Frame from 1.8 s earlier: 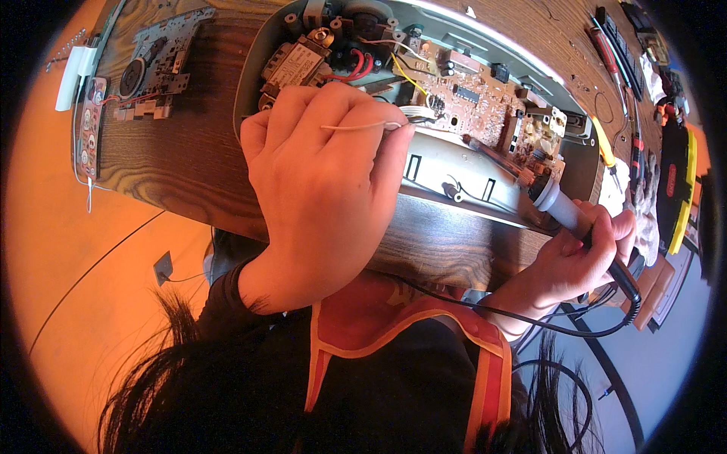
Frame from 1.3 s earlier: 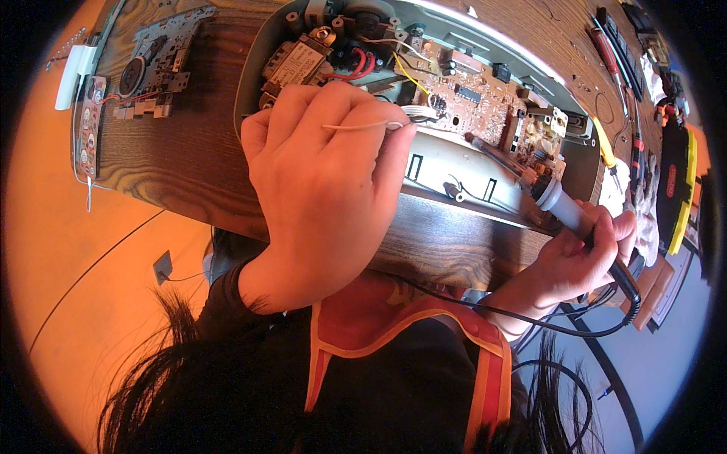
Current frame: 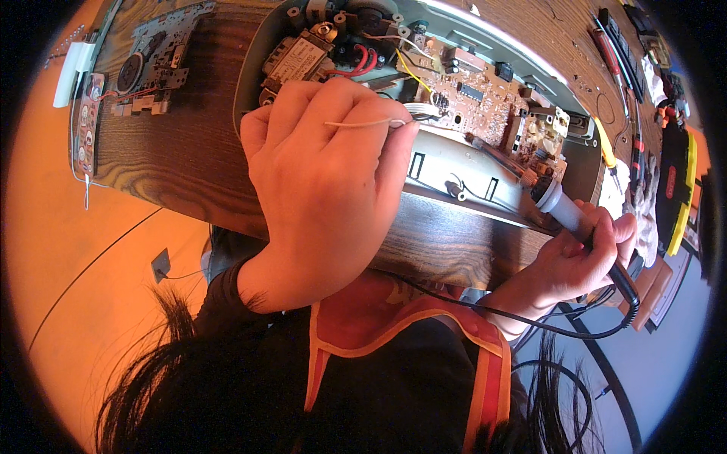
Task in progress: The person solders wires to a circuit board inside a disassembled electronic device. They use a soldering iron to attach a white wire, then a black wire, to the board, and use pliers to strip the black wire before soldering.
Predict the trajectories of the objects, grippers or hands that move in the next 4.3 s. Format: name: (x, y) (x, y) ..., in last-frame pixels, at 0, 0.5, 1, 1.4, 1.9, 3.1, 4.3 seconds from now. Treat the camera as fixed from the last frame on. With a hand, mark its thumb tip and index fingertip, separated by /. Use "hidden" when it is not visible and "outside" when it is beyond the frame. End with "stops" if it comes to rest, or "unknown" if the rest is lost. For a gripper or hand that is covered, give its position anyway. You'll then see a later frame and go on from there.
white wire: (402, 121) (402, 122) (402, 122) hidden hidden (381, 110) (381, 110)

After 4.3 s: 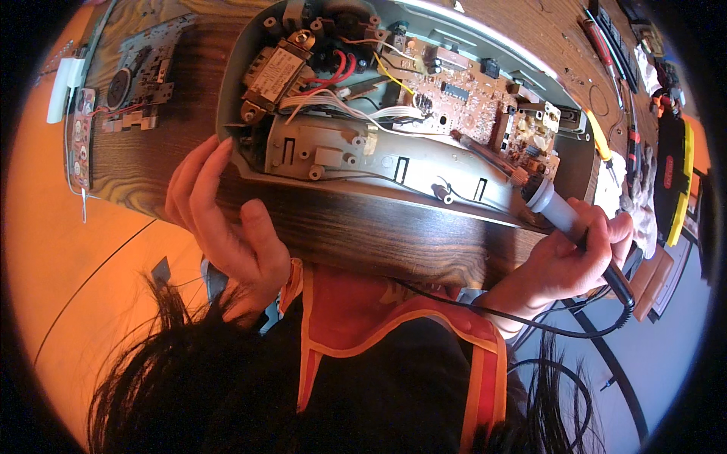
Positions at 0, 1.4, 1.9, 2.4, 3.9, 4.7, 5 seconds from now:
soldering iron: (543, 197) (582, 235) (581, 242) (580, 238) (576, 233) (591, 197) (588, 201)
left hand: (247, 194)/(218, 140) (306, 98)/(296, 85) (300, 92)/(297, 90) (321, 124)/(335, 90) (292, 120)/(294, 111) (281, 126)/(282, 112) (289, 130)/(292, 116)
right hand: (598, 213)/(594, 234) (613, 263)/(600, 276) (608, 267)/(601, 282) (611, 267)/(604, 280) (613, 248)/(622, 257) (616, 212)/(638, 222) (615, 214)/(638, 226)

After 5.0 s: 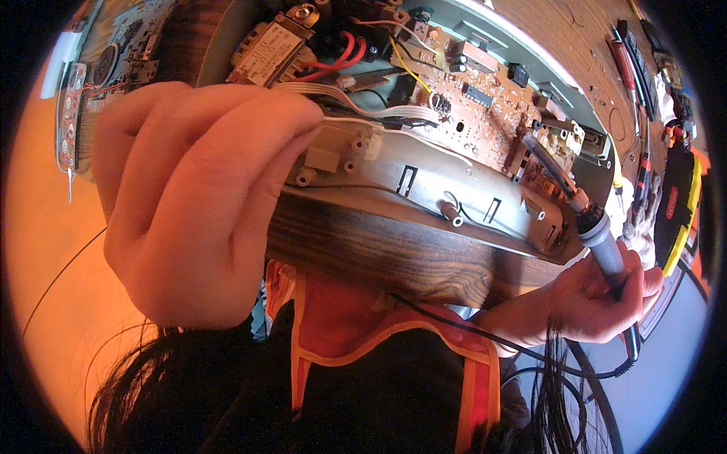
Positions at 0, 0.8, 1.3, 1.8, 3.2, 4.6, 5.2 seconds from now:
soldering iron: (596, 229) (573, 228) (568, 227) (570, 226) (585, 224) (654, 209) (643, 187)
white wire: (369, 123) (375, 117) (374, 113) (369, 113) (382, 128) (504, 200) (533, 208)
left hand: (276, 123)/(278, 106) (289, 121)/(298, 98) (286, 110)/(302, 85) (281, 113)/(296, 88) (324, 129)/(333, 108) (454, 174)/(451, 170) (313, 196)/(320, 198)
right hand: (622, 248)/(643, 264) (631, 272)/(635, 263) (621, 271)/(615, 263) (626, 261)/(618, 278) (626, 278)/(628, 270) (595, 350)/(641, 262) (542, 235)/(583, 259)

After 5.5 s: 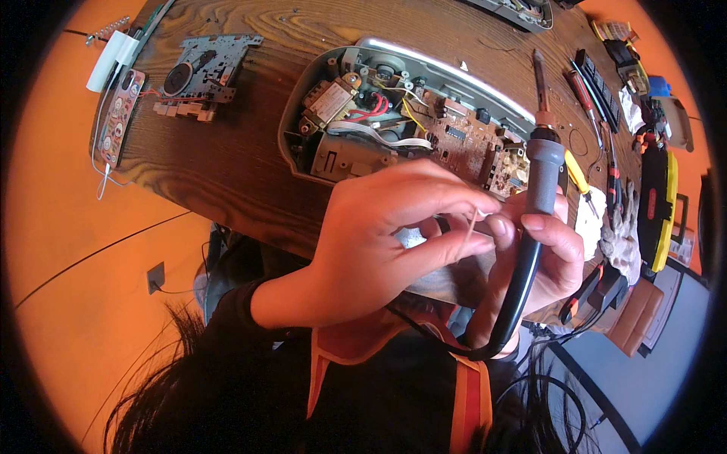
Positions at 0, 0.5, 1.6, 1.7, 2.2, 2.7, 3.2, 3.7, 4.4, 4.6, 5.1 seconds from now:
soldering iron: (545, 157) (595, 201) (539, 229) stops
white wire: (477, 212) (397, 172) (405, 144) (406, 144) (406, 144) (409, 144) (409, 141) stops
left hand: (472, 238)/(489, 202) (378, 171)/(390, 159) (381, 148)/(394, 134) (382, 149)/(393, 133) (382, 147)/(394, 135) (383, 148)/(396, 134) (381, 146)/(394, 132) (385, 144)/(396, 128) stops
right hand: (482, 222)/(518, 219) (598, 268)/(614, 231) (583, 247)/(572, 240) (583, 251)/(571, 242) (576, 243)/(565, 240) (581, 241)/(571, 238) (581, 241)/(567, 238) (561, 244)/(593, 235) (552, 246)/(584, 228) (557, 245)/(591, 234) (570, 250)/(594, 234)

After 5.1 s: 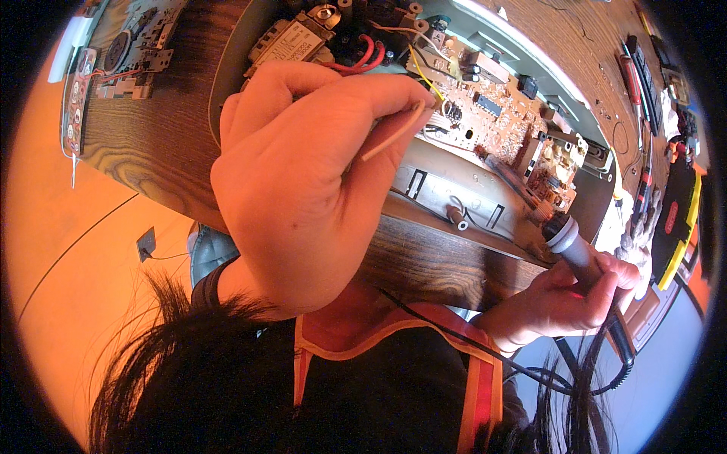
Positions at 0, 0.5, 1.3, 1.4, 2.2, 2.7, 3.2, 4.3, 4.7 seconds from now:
soldering iron: (565, 236) (566, 237) (566, 237) (566, 238) (564, 241) (559, 234) (567, 225) (588, 269) (581, 275)
white wire: (424, 107) (426, 107) (416, 101) (415, 101) (375, 99) (375, 99) (375, 99) (382, 106) (362, 108)
left hand: (384, 111)/(398, 92) (387, 111)/(402, 92) (380, 108)/(395, 88) (380, 108)/(395, 89) (215, 247)/(77, 128) (234, 233)/(105, 93) (233, 264)/(106, 244) (352, 93)/(365, 69) (341, 121)/(330, 96)
right hand: (596, 276)/(624, 263) (585, 274)/(622, 273) (604, 272)/(596, 266) (606, 270)/(597, 265) (606, 273)/(597, 266) (579, 256)/(612, 259) (598, 257)/(595, 255) (565, 305)/(583, 294) (552, 314)/(572, 302)

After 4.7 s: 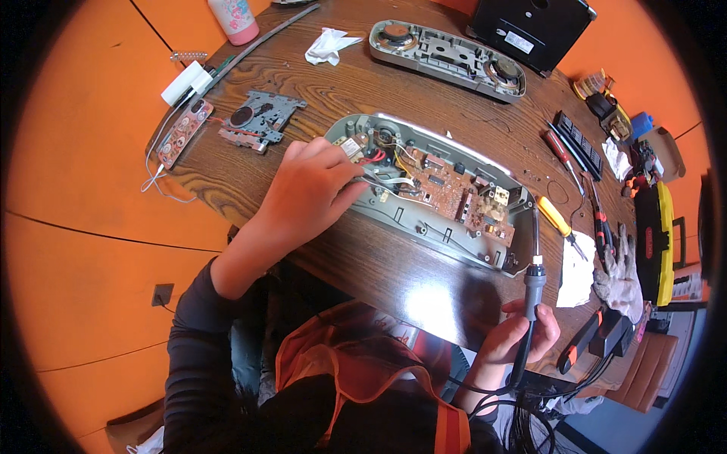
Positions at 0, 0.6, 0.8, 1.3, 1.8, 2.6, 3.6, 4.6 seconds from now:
soldering iron: (535, 279) (532, 283) (532, 283) (540, 264) (527, 266) (567, 282) (561, 304) (554, 290)
thin black wire: (488, 119) (488, 119) (488, 119) (488, 119) (484, 177) (460, 294) (472, 328) (485, 310)
left hand: (362, 189)/(358, 176) (346, 173)/(358, 147) (308, 141)/(320, 118) (287, 97)/(289, 91) (437, 116)/(431, 108) (459, 290)/(460, 291) (469, 322)/(482, 308) (487, 292)/(498, 283)
right hand: (522, 317)/(540, 307) (516, 322)/(538, 312) (516, 320)/(538, 311) (521, 298)/(540, 291) (510, 296)/(526, 292) (531, 310)/(536, 294) (474, 323)/(510, 347) (487, 309)/(522, 331)

